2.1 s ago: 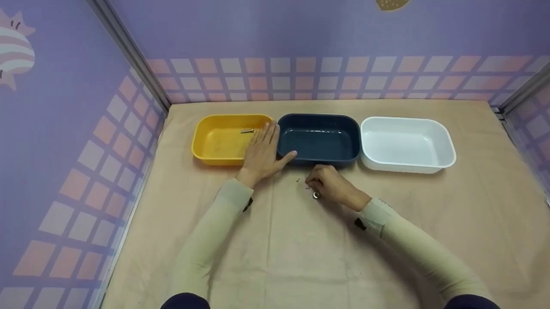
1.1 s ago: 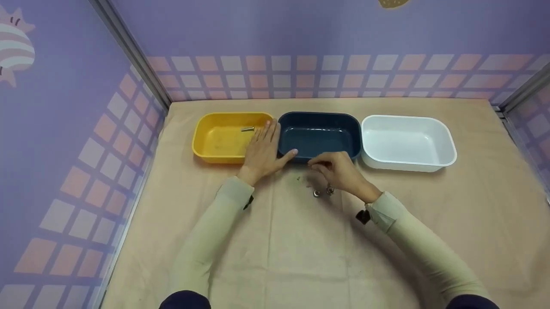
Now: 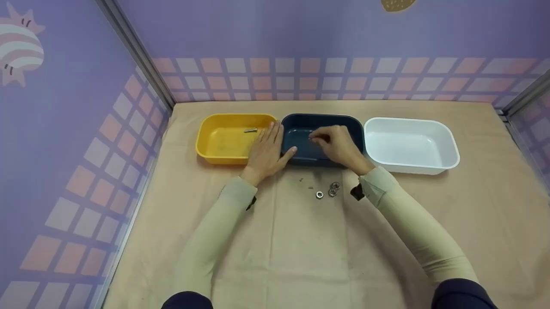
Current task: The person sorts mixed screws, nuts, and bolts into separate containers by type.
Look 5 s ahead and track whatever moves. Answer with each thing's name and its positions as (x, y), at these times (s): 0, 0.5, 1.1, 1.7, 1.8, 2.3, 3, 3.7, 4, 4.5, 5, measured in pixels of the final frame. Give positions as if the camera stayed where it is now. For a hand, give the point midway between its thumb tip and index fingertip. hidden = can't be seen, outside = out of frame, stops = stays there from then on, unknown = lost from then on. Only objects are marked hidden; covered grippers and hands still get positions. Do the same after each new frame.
right hand: (308, 135) (307, 128) (310, 123) (312, 124) (312, 126) (311, 134) (310, 149) (307, 163) (307, 167) (308, 174) (306, 183)

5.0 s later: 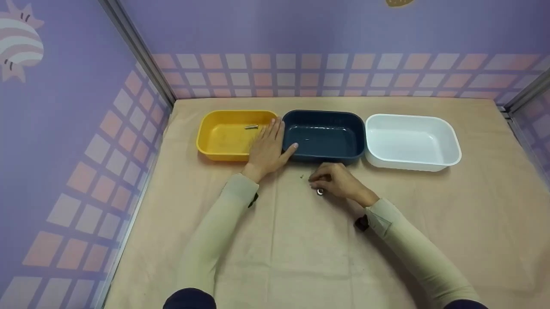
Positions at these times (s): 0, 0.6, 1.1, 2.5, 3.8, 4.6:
tiny metal screw: (311, 184) (312, 183) (311, 184) (316, 167) (324, 135) (323, 126)
right hand: (307, 179) (308, 180) (308, 181) (315, 164) (321, 133) (320, 123)

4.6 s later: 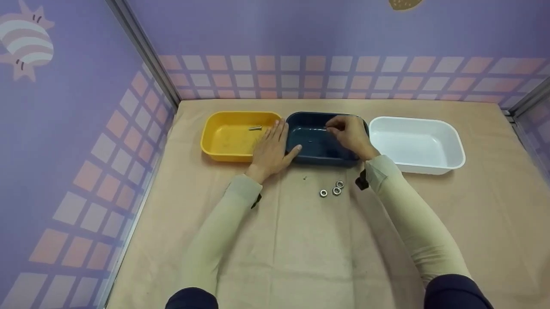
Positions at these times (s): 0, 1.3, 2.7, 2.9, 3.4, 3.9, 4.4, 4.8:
tiny metal screw: (327, 128) (319, 139) stops
right hand: (324, 125) (323, 125) (315, 145) (313, 150) (308, 160) (305, 167) (302, 174) (302, 175)

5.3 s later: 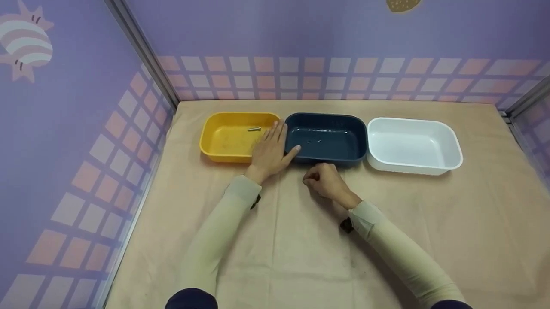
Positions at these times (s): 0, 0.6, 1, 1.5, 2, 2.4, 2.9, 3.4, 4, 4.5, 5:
tiny metal screw: (304, 179) (304, 179) (304, 174) (307, 164) (312, 155) (317, 148) (321, 136) (325, 128) (328, 124) (329, 123) (327, 155)
right hand: (301, 177) (301, 177) (301, 171) (305, 162) (309, 154) (314, 145) (318, 134) (322, 126) (325, 120) stops

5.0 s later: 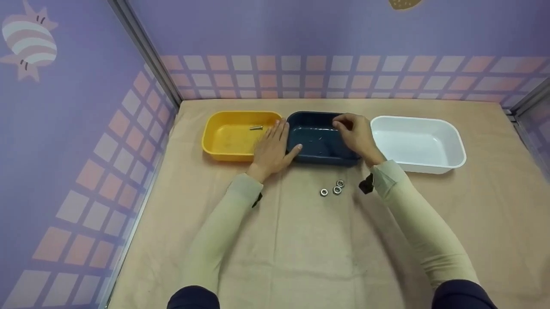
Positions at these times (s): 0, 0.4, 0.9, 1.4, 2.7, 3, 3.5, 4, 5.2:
silver hex nut: (324, 192) (324, 192) (324, 192) (324, 192) (324, 192) (324, 192) (324, 192) (324, 192) (330, 182)
left hand: (291, 131) (291, 132) (297, 135) (302, 148) (324, 176) (325, 183) (325, 192) (323, 190) (329, 181)
right hand: (330, 119) (334, 120) (344, 124) (366, 130) (437, 143) (445, 145) stops

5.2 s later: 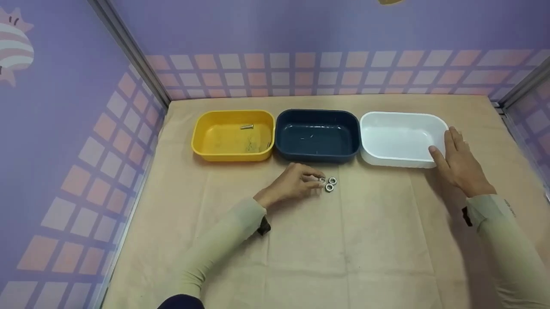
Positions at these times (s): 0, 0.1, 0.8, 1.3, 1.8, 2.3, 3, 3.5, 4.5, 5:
silver hex nut: (322, 180) (324, 177) (344, 162) (357, 152) (373, 141) (387, 132) (391, 125) (392, 124) (385, 142) (385, 142)
left hand: (321, 179) (324, 176) (344, 161) (356, 150) (373, 140) (388, 132) (391, 122) (392, 122) (393, 120) (385, 124)

